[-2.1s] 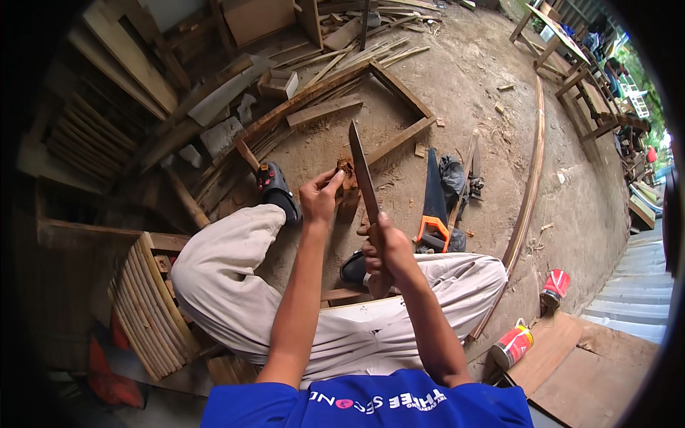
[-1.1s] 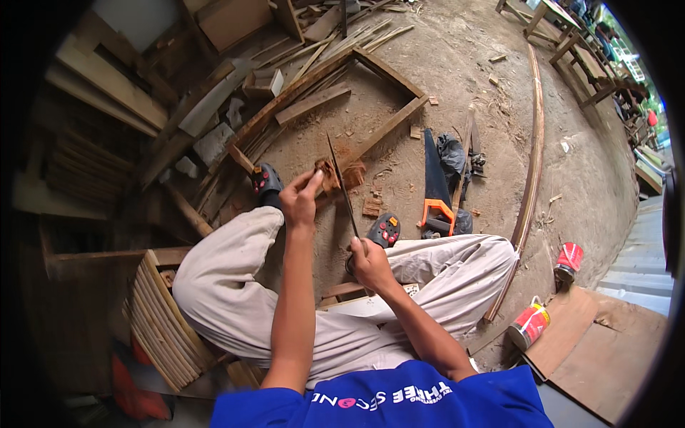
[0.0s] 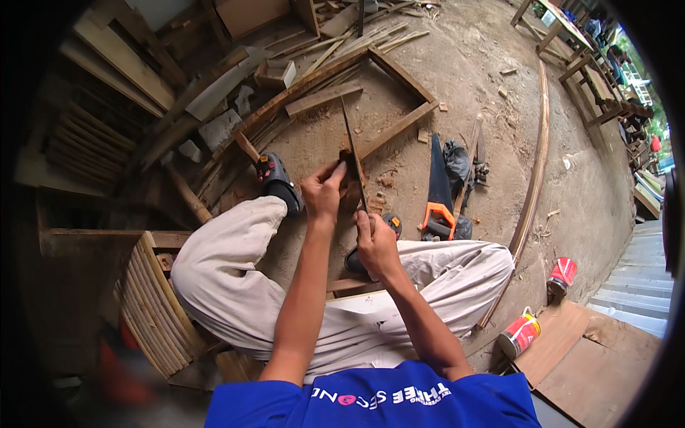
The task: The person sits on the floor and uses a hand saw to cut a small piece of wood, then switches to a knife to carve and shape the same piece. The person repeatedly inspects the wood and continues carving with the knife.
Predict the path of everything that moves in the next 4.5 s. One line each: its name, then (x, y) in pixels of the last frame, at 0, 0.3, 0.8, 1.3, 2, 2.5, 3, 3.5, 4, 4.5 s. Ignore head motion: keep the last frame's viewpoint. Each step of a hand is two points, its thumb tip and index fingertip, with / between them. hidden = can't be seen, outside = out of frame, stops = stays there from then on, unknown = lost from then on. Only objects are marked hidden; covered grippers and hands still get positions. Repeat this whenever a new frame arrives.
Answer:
long machete knife: (358, 171) (363, 173) (362, 169) (429, 134) (444, 134) (367, 185) (363, 185) (359, 184) (374, 134) (400, 150)
dark notched wood piece: (350, 180) (350, 178) (352, 180) (351, 178) (351, 177) (351, 178) (353, 179) (343, 177) (332, 185) (334, 193)
left hand: (341, 163)/(342, 161) (343, 161)/(345, 160) (345, 165)/(344, 164) (341, 162)/(341, 161) (343, 162)/(343, 161) (345, 165)/(345, 162) (342, 165)/(343, 164) (327, 167)/(328, 164) (309, 185)/(310, 180) (293, 193)/(295, 188)
right hand: (357, 213)/(357, 221) (371, 199)/(359, 219) (364, 209)/(362, 229) (394, 223)/(375, 209) (417, 217)/(388, 208) (376, 210)/(364, 233) (370, 218)/(365, 230) (372, 214)/(361, 233) (345, 184)/(355, 185) (375, 190)/(378, 196)

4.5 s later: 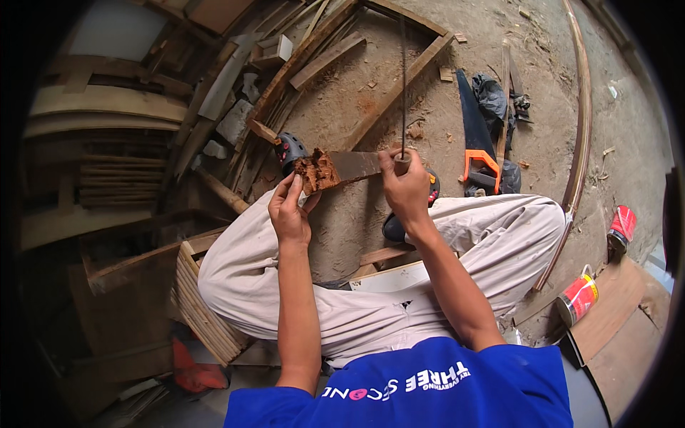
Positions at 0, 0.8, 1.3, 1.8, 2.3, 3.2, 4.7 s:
long machete knife: (404, 102) (349, 171) (348, 184) (362, 152) (358, 171) (292, 168) (334, 201)
left hand: (296, 178)/(299, 172) (323, 171)/(323, 165) (314, 174)/(314, 168) (287, 191)/(290, 184) (277, 200)/(279, 191) (301, 194)/(302, 186) (308, 198)/(306, 189)
right hand: (382, 156)/(391, 160) (367, 213)/(369, 237) (366, 226)/(373, 239) (357, 219)/(367, 226) (359, 218)/(366, 227) (335, 240)/(347, 245) (349, 239)/(363, 250)

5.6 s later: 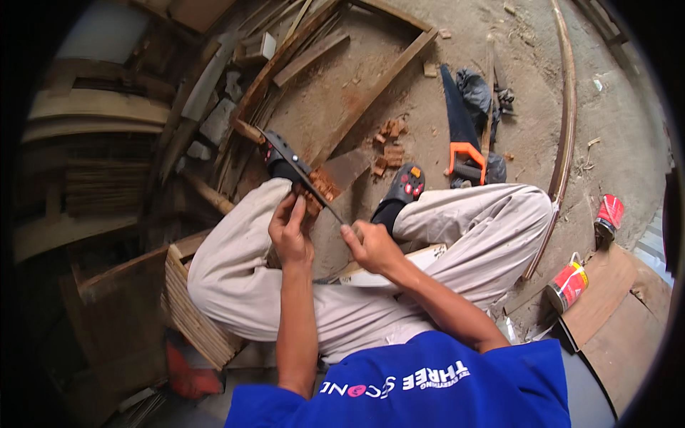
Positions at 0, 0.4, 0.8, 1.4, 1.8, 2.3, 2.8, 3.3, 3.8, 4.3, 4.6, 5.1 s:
long machete knife: (314, 190) (318, 190) (319, 192) (317, 188) (340, 160) (310, 178) (297, 153) (357, 172) (347, 177) (365, 180) (394, 157) (386, 156)
dark notched wood piece: (337, 174) (336, 175) (336, 174) (332, 172) (329, 172) (334, 172) (334, 171) (330, 174) (316, 174) (311, 166) (328, 166) (325, 156)
left hand: (296, 200)/(296, 194) (297, 199)/(294, 191) (296, 199)/(292, 192) (293, 192)/(289, 186) (295, 189)/(293, 182) (303, 194)/(300, 185) (304, 190)/(301, 182) (295, 195)/(291, 186) (268, 201)/(263, 194) (286, 176)/(266, 169) (304, 170)/(283, 159) (312, 151)/(311, 149)
right hand: (337, 227)/(357, 243) (335, 238)/(352, 245) (334, 237)/(351, 241) (339, 221)/(356, 238) (360, 222)/(355, 242) (341, 225)/(357, 235) (347, 241)/(353, 242) (377, 203)/(367, 236) (360, 217)/(365, 237) (379, 210)/(381, 232) (388, 186)/(397, 201) (398, 217)/(405, 205)

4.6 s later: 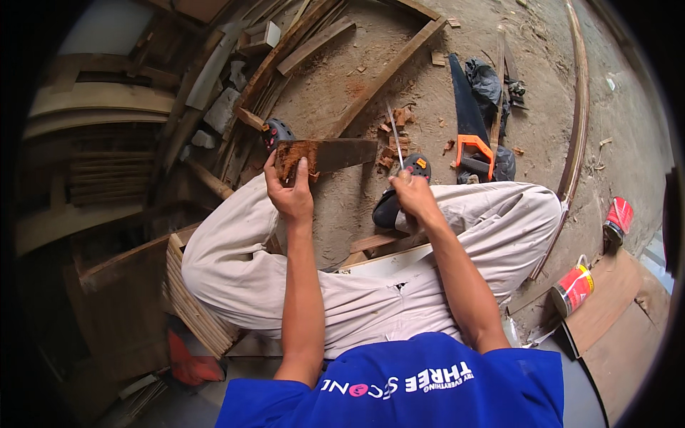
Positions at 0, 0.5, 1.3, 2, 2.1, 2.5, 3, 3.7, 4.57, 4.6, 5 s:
long machete knife: (398, 148) (388, 146) (412, 147) (441, 129) (441, 129) (441, 129) (441, 129) (434, 124) (461, 184) stops
dark notched wood piece: (327, 155) (326, 145) (346, 170) (346, 158) (357, 152) (361, 189) (340, 181) (316, 191) (316, 205) (316, 206) (319, 201)
left hand: (302, 159)/(281, 148) (312, 140)/(311, 138) (349, 168)/(337, 157) (356, 163)/(340, 143) (366, 165)/(353, 139) (359, 178)/(346, 147) (348, 176)/(326, 141) (333, 183)/(322, 161) (337, 210)/(320, 173) stops
right hand: (392, 177)/(400, 193) (399, 210)/(408, 197) (412, 193)/(420, 195) (474, 124)/(482, 124) (512, 129)/(514, 129) (541, 207)/(539, 209) (528, 180)/(525, 180) (438, 147)/(447, 139) (526, 224)/(533, 202) (527, 224)/(534, 201) (527, 218)/(536, 194)

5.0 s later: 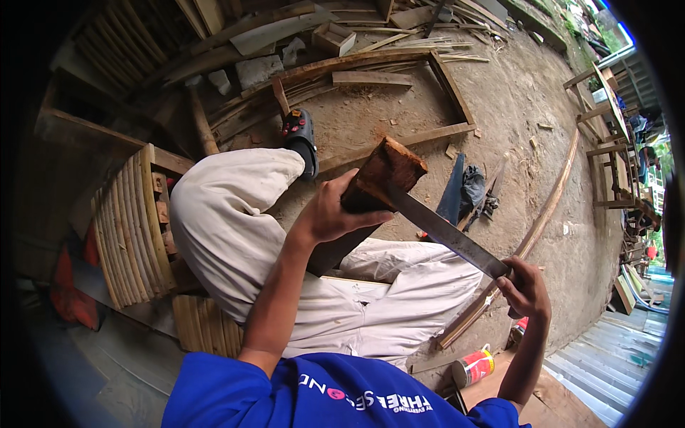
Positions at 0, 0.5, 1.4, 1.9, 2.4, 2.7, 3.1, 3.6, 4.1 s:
long machete knife: (460, 243) (460, 246) (427, 252) (419, 252) (414, 257) (422, 263) (463, 202) (434, 193) (405, 174)
dark notched wood piece: (364, 205) (366, 208) (368, 209) (369, 209) (371, 211) (372, 210) (360, 197) (340, 202) (390, 211)
claw hammer: (457, 315) (457, 315) (457, 315) (457, 315) (457, 315) (457, 315) (457, 315) (457, 315) (439, 305)
left hand: (388, 221)/(375, 185) (389, 227)/(374, 186) (389, 226)/(378, 188) (390, 225)/(376, 189) (389, 229)/(376, 193) (400, 210)/(380, 185) (392, 183)/(373, 170) (362, 182)/(344, 171) (416, 201)/(402, 194)
right hand: (497, 281)/(501, 271) (495, 281)/(496, 271) (454, 289)/(442, 289) (444, 290)/(428, 295) (435, 298)/(413, 302) (438, 302)/(419, 303) (450, 220)/(446, 225) (427, 195)/(434, 200) (435, 303)/(442, 301)

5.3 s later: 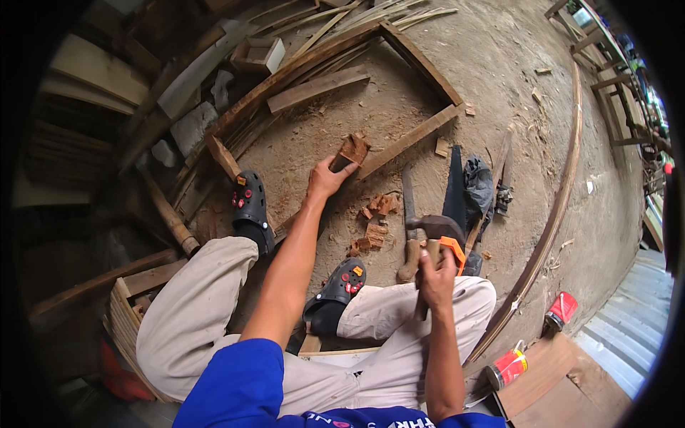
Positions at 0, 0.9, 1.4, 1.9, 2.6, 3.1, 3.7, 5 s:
dark notched wood piece: (342, 166) (323, 212) (322, 217) (325, 214) (335, 192) (312, 212) (352, 332) (317, 284)
claw hammer: (430, 257) (365, 164) (362, 164) (366, 158) (356, 156) (416, 278) (396, 405) (447, 309)
left hand: (357, 165)/(342, 163) (355, 186)/(333, 154) (354, 185)/(334, 154) (356, 187)/(336, 154) (355, 181)/(332, 152) (310, 189)/(312, 163) (336, 342)/(378, 290) (269, 240)/(320, 225)
right hand: (424, 251)/(428, 247) (371, 183)/(373, 158) (371, 182)/(370, 160) (370, 176)/(370, 156) (361, 171)/(365, 153) (410, 276)/(407, 270) (390, 405)/(384, 374) (436, 298)/(445, 286)

